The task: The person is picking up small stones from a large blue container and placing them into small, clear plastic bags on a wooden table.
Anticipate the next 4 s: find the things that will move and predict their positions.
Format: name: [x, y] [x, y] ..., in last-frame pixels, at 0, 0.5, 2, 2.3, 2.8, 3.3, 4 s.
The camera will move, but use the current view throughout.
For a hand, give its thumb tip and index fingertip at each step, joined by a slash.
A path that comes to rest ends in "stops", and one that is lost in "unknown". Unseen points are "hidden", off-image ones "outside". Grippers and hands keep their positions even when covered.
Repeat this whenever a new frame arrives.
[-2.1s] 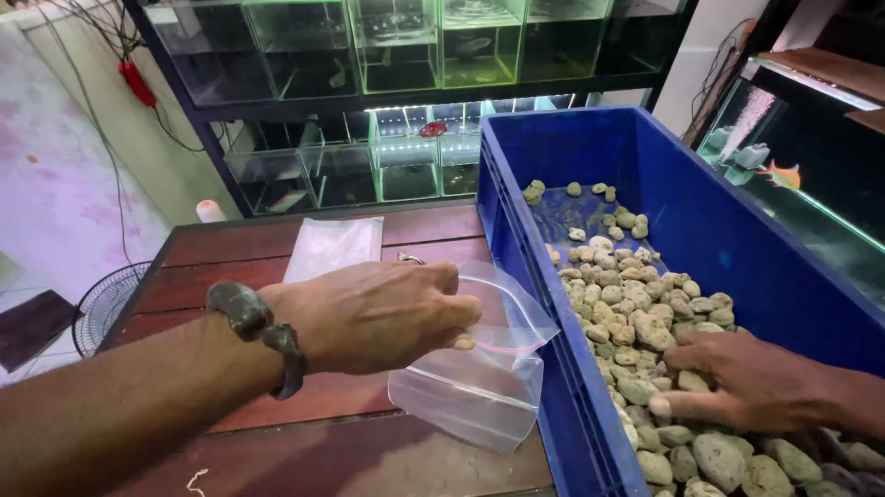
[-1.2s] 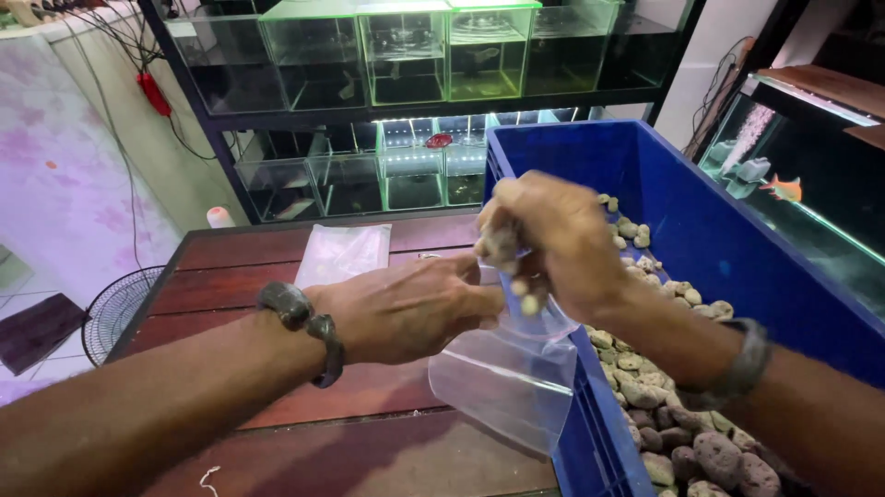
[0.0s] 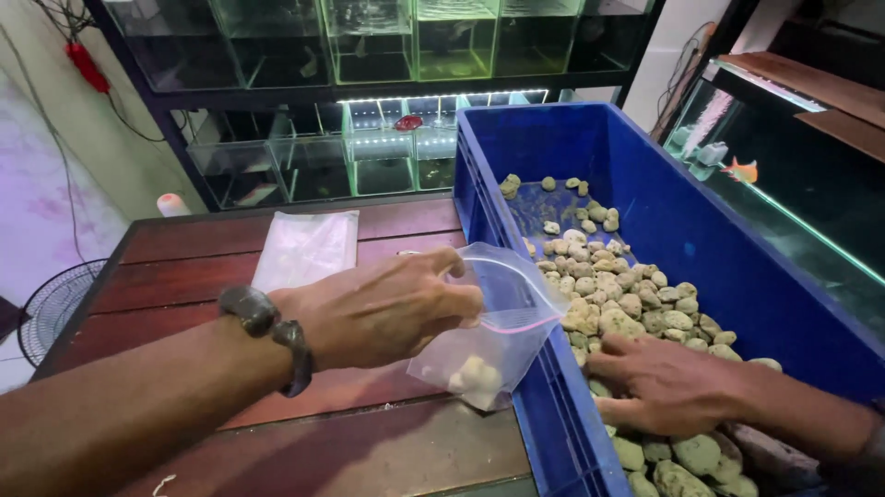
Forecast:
clear zip bag: [494, 331] [487, 332] [490, 338] [473, 352] [466, 330] [480, 336] [479, 341]
handful of small stones: [477, 380] [469, 381] [476, 393] [465, 399] hidden hidden hidden
handful of small stones: hidden [611, 381] [534, 215] [482, 265] [456, 363] hidden hidden
left hand: [463, 310]/[449, 327] [458, 312]/[445, 330] [473, 319]/[459, 327] [458, 326]/[462, 326] [434, 316]/[434, 319] [443, 315]/[442, 313] [451, 313]/[449, 326]
right hand: [580, 402]/[578, 377] [579, 394]/[568, 374] [510, 158]/[528, 183] [461, 225]/[469, 249] [515, 191]/[514, 229] [561, 360]/[570, 354] [557, 400]/[537, 397]

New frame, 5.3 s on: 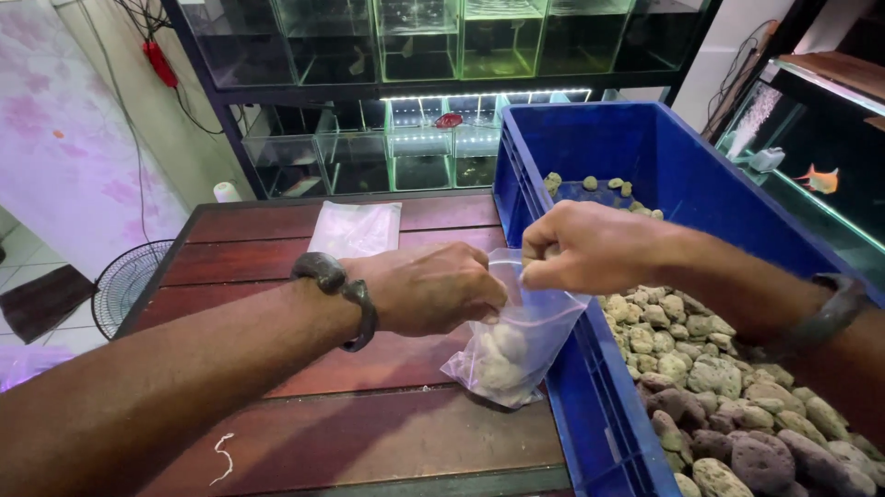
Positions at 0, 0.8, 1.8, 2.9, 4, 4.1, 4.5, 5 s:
clear zip bag: [514, 334] [517, 324] [515, 335] [378, 290] [366, 324] [368, 334] [366, 348] [367, 356]
handful of small stones: hidden [680, 428] [510, 306] hidden hidden hidden hidden hidden
left hand: [493, 314]/[481, 321] [497, 301]/[461, 310] [487, 314]/[485, 317] [323, 234]/[326, 241] [366, 385]/[370, 337] [361, 403]/[369, 337] [334, 321]/[355, 326] [363, 318]/[361, 321]
right hand: [520, 282]/[541, 284] [690, 462]/[605, 377] [510, 272]/[497, 260] [441, 251]/[452, 253] [385, 389]/[373, 323] [387, 394]/[387, 332] [407, 311]/[411, 309] [391, 319]/[394, 305]

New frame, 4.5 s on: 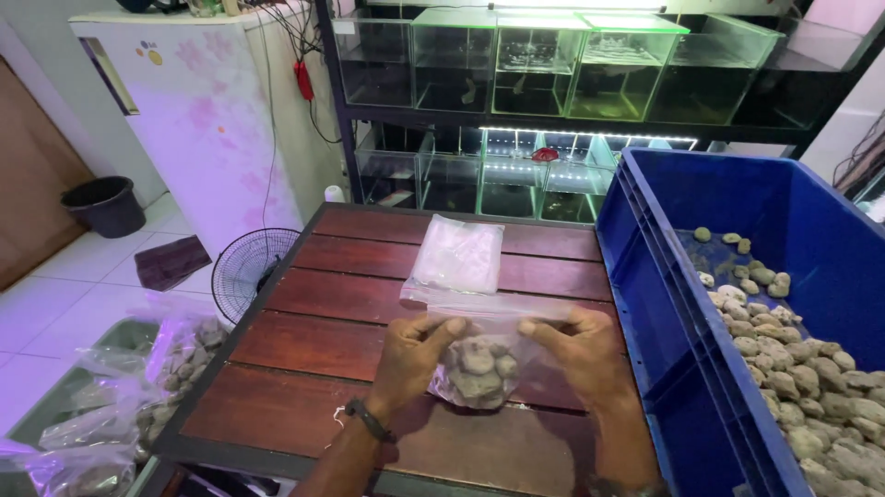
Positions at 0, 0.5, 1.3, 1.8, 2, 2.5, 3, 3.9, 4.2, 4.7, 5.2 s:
clear zip bag: [481, 353] [486, 360] [489, 366] [487, 361] [488, 362] [487, 367] [487, 360] [489, 358] [491, 359] [491, 345] [520, 331]
left hand: [462, 322]/[477, 331] [491, 324]/[486, 326] [504, 328]/[502, 320] [478, 324]/[478, 325] [483, 322]/[485, 322] [489, 324]/[490, 324] [475, 322]/[478, 325] [468, 311]/[466, 313] [495, 319]/[492, 317] [481, 411]/[472, 346] [475, 360]/[450, 320]
right hand: [521, 327]/[524, 326] [513, 330]/[515, 318] [507, 336]/[505, 331] [523, 327]/[524, 329] [522, 323]/[521, 304] [498, 326]/[489, 326] [538, 326]/[537, 328] [551, 318]/[552, 322] [509, 323]/[512, 321] [495, 370]/[485, 345] [509, 355]/[504, 342]

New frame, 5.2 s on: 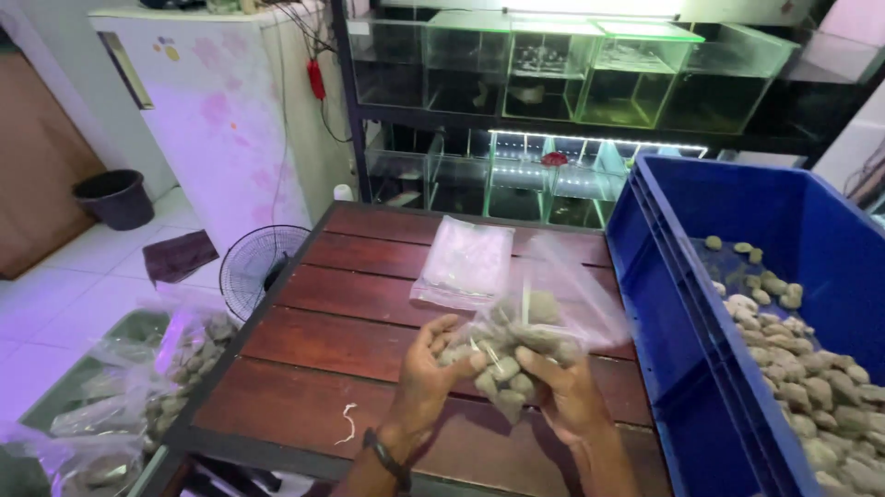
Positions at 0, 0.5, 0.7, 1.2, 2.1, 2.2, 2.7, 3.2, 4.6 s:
clear zip bag: [528, 331] [434, 337] [345, 323] [96, 279] [148, 302] [123, 295] [150, 301] stops
left hand: [484, 358]/[459, 318] [396, 400]/[392, 367] [287, 384]/[278, 361] [78, 312]/[81, 317] [145, 316]/[160, 319] [149, 305]/[159, 314] [406, 309]/[406, 288] [439, 281]/[443, 270] [425, 275]/[432, 275]
right hand: [517, 355]/[512, 342] [479, 295]/[438, 297] [393, 271]/[374, 287] [87, 233]/[96, 237] [181, 260]/[180, 261] [212, 254]/[222, 260] [478, 304]/[466, 267] [487, 274]/[484, 270] [541, 324]/[533, 320]

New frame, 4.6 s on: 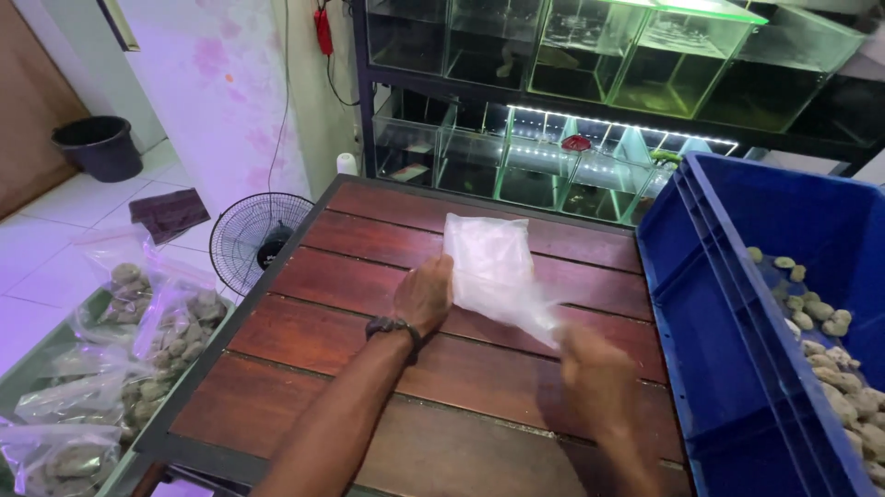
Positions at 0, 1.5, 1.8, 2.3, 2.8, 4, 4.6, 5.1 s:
clear zip bag: [523, 306] [547, 425] [556, 400] [554, 428] [517, 427] [493, 428] [481, 440] [491, 438]
stack of clear plastic bags: [487, 265] [458, 275] stops
left hand: [439, 275]/[446, 275] [529, 387]/[529, 380] [462, 451]/[458, 441] [533, 445]/[504, 424] [418, 426]/[407, 416] [550, 463]/[551, 453] [558, 469]/[549, 482] [572, 485]/outside
right hand: [569, 345]/[559, 339] [585, 431]/[595, 440] [614, 430]/[617, 427] [616, 450]/[622, 452] [606, 453]/[609, 420] [559, 467]/[557, 443] outside/[550, 463] [577, 481]/[560, 474]

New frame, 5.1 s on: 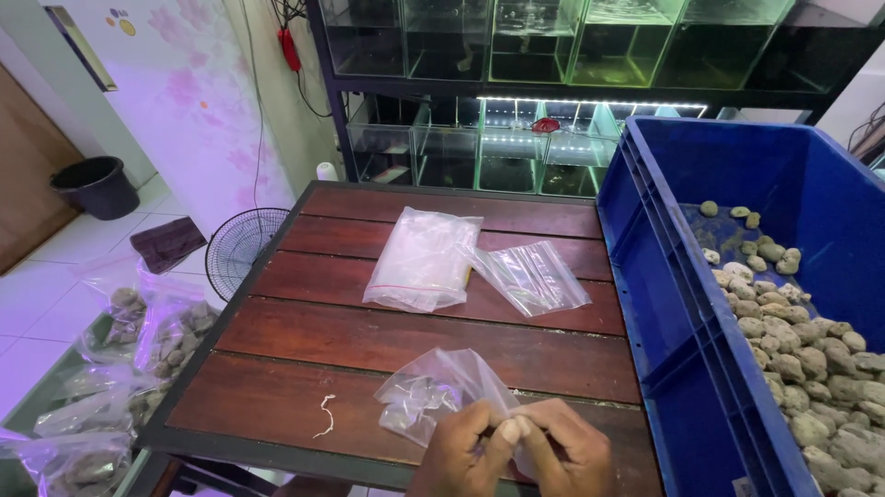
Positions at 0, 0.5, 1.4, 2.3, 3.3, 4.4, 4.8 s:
clear zip bag: [442, 393] [463, 384] [529, 377] [664, 408] [687, 398] [712, 404] [646, 404]
handful of small stones: hidden hidden hidden hidden outside [775, 291] [710, 302]
left hand: [514, 424]/[495, 448] [519, 406]/[511, 417] [547, 461]/[559, 441] [663, 397]/[645, 400] [684, 378]/[659, 379] [697, 351]/[695, 378] [651, 351]/[645, 363]
right hand: [519, 420]/[507, 418] [540, 390]/[531, 390] [606, 458]/[594, 401] [825, 379]/[819, 395] outside/[793, 467] [731, 277]/[702, 265] [666, 288]/[657, 293]

